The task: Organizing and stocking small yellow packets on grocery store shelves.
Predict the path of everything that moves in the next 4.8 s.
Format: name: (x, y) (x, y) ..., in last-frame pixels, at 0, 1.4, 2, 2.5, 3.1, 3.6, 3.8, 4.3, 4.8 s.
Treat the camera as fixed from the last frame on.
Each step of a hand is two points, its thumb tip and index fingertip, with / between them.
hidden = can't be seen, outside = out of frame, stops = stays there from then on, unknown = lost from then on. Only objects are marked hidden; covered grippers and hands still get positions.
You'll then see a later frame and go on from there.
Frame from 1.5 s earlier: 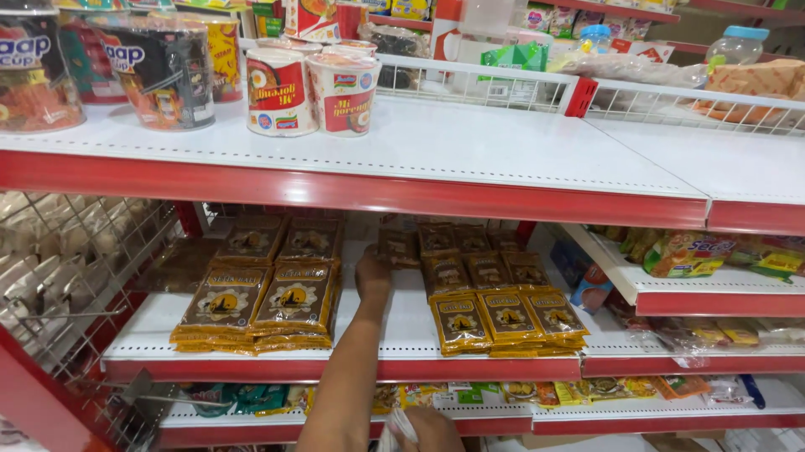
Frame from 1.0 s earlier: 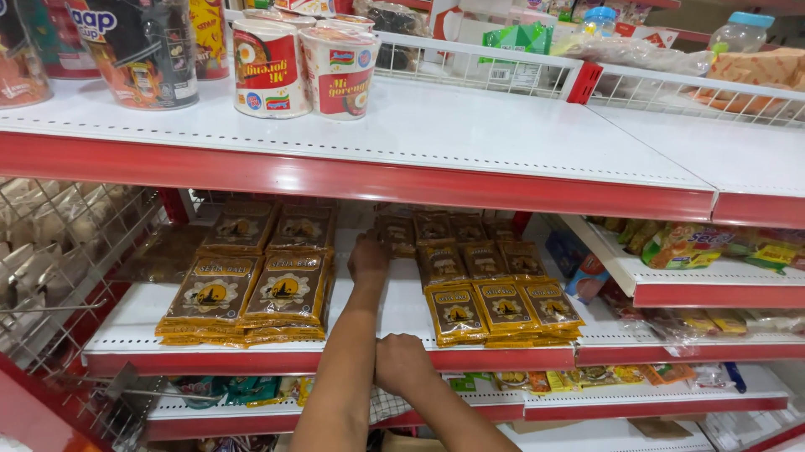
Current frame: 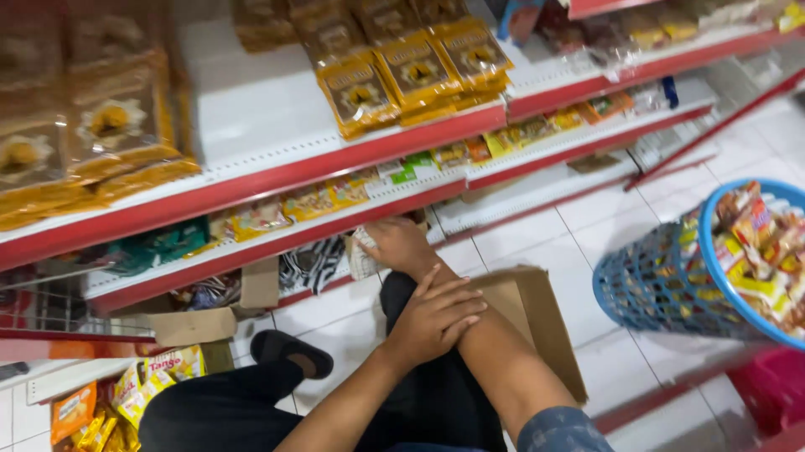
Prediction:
white checkered cloth: (361, 255) hidden (499, 345) (519, 346) (525, 347) (515, 340) (540, 322) (531, 274) (361, 381)
open cardboard box: (528, 329) (528, 329) (528, 329) (500, 294) (508, 303) (526, 318) stops
small yellow-brown coffee packet: hidden (562, 267) (562, 267) (562, 267) (562, 267) (560, 291) (563, 282) (444, 305) (347, 353)
left hand: (472, 318)/(478, 306) (557, 290)/(539, 291) (533, 282)/(523, 277) (455, 315)/(453, 304) (447, 327)/(453, 308) (483, 305)/(490, 293) (514, 309)/(526, 304) (436, 336)/(434, 288) (304, 348)/(364, 332)
right hand: (357, 242)/(366, 228) (517, 337)/(500, 336) (512, 336)/(520, 344) (530, 353)/(536, 350) (521, 365)/(541, 352) (534, 360)/(534, 338) (556, 335)/(558, 313) (548, 282)/(546, 256) (388, 427)/(360, 400)

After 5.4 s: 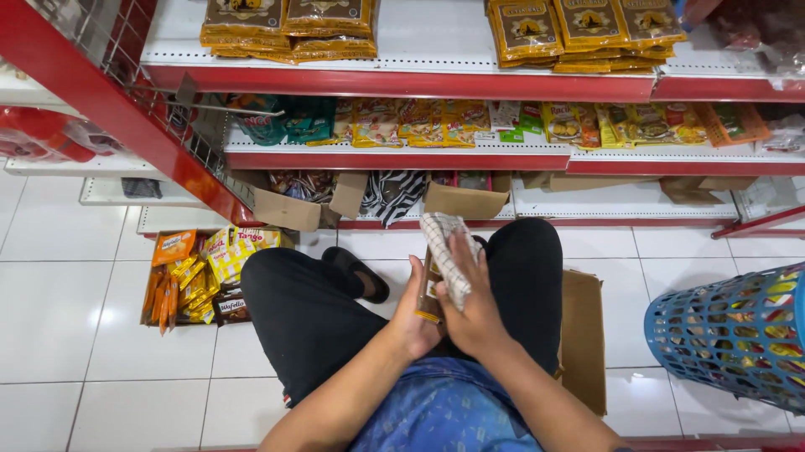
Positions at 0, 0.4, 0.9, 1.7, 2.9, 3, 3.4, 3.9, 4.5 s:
white checkered cloth: (449, 251) (441, 315) (448, 182) (412, 146) (411, 156) (409, 156) (410, 156) (418, 156) (592, 282)
small yellow-brown coffee packet: (430, 286) (397, 230) (436, 133) (426, 38) outside outside outside outside outside
left hand: (409, 256)/(454, 247) (390, 216)/(388, 203) (430, 150)/(400, 108) (425, 73)/(421, 61) (450, 78)/(430, 37) (449, 76)/(431, 36) (444, 75)/(428, 34) (422, 98)/(419, 79) (594, 271)/(601, 239)
right hand: (441, 282)/(451, 240) (468, 281)/(451, 282) (482, 143)/(462, 152) (433, 140)/(435, 99) (418, 138)/(441, 101) (417, 138)/(441, 101) (418, 139)/(440, 101) (426, 138)/(440, 93) (622, 273)/(611, 264)

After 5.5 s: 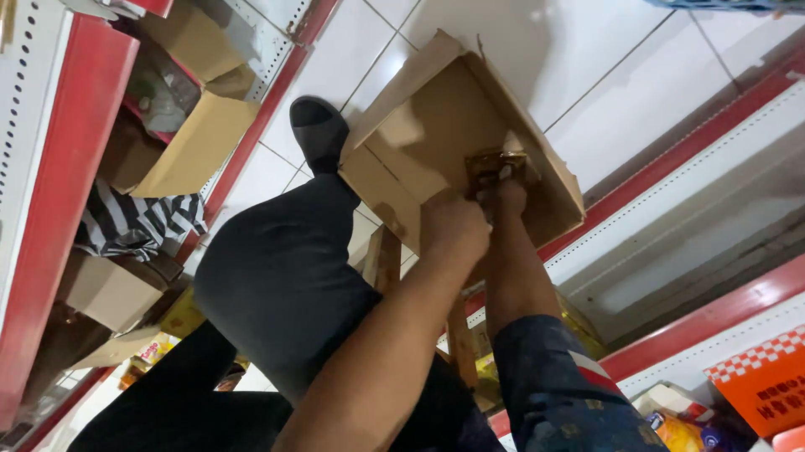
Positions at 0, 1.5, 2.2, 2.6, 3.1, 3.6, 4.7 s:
white checkered cloth: hidden (377, 365) (164, 443) outside outside outside outside
small yellow-brown coffee packet: (494, 169) (223, 335) outside outside outside hidden outside
left hand: (483, 229)/(465, 220) (239, 352)/(241, 295) outside outside/(136, 449) outside/(100, 441) outside/(100, 406) outside
right hand: (479, 183)/(493, 186) (418, 305)/(385, 303) outside/(162, 419) outside outside/(152, 423) outside outside

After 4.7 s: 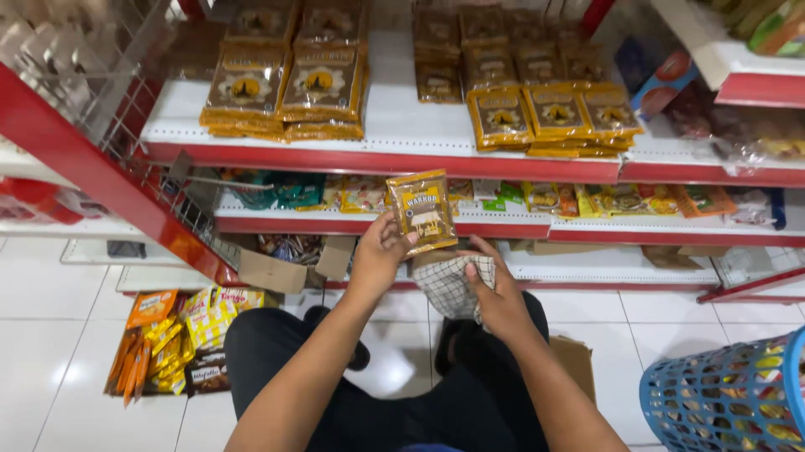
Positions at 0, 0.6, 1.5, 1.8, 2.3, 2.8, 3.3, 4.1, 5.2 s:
white checkered cloth: (452, 285) (430, 213) (427, 212) (429, 212) (581, 346) outside outside (587, 418) (492, 360)
small yellow-brown coffee packet: (421, 212) (432, 87) (441, 76) (460, 68) stops
small yellow-brown coffee packet: hidden hidden hidden hidden hidden hidden (564, 427) (607, 388) (417, 338)
left hand: (416, 237)/(412, 215) (428, 104)/(414, 85) (443, 114)/(401, 70) (439, 152)/(410, 103) (442, 206)/(407, 157) (652, 399)/(647, 370) (616, 386)/(597, 372) (618, 382)/(589, 361) (426, 342)/(427, 326)
right hand: (467, 266)/(461, 250) (441, 218)/(437, 202) (441, 218)/(439, 207) (446, 221)/(443, 201) (629, 348)/(615, 342) (553, 427)/(558, 436) (544, 432)/(548, 440) (598, 404)/(593, 400) (515, 361)/(491, 347)

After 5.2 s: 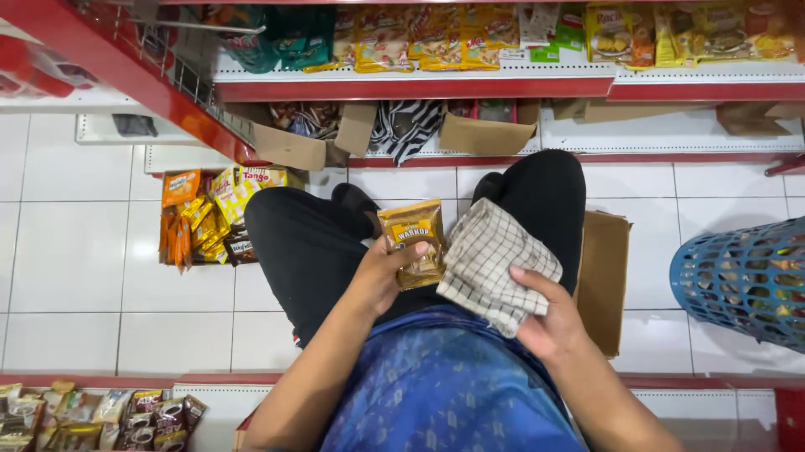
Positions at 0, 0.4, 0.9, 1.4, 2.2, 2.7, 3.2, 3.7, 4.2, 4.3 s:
white checkered cloth: (496, 266) (512, 235) (438, 251) (526, 232) (442, 294) (469, 246) (461, 55) (430, 45) (435, 45) (437, 45)
small yellow-brown coffee packet: (414, 242) (417, 256) (416, 250) (415, 244) (424, 212) (453, 172) outside outside outside outside
left hand: (423, 247)/(426, 229) (409, 236)/(422, 230) (396, 207)/(449, 213) (422, 225)/(438, 222) (389, 193)/(395, 185) (449, 202)/(455, 182) outside outside outside outside
right hand: (520, 268)/(496, 251) (507, 251)/(517, 209) (431, 301)/(415, 267) (554, 228)/(538, 207) (460, 272)/(445, 240) (498, 212)/(465, 203) outside outside (451, 10)/outside (450, 8)/outside

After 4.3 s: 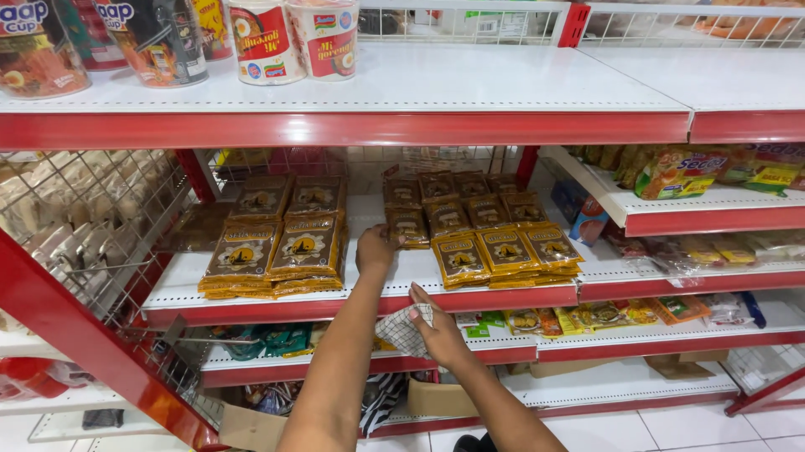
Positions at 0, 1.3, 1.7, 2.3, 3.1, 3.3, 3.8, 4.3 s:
white checkered cloth: (405, 330) outside outside outside outside outside outside outside
left hand: (405, 241)/(386, 227) outside outside outside outside outside outside outside
right hand: (411, 310)/(413, 289) outside outside outside outside outside outside outside

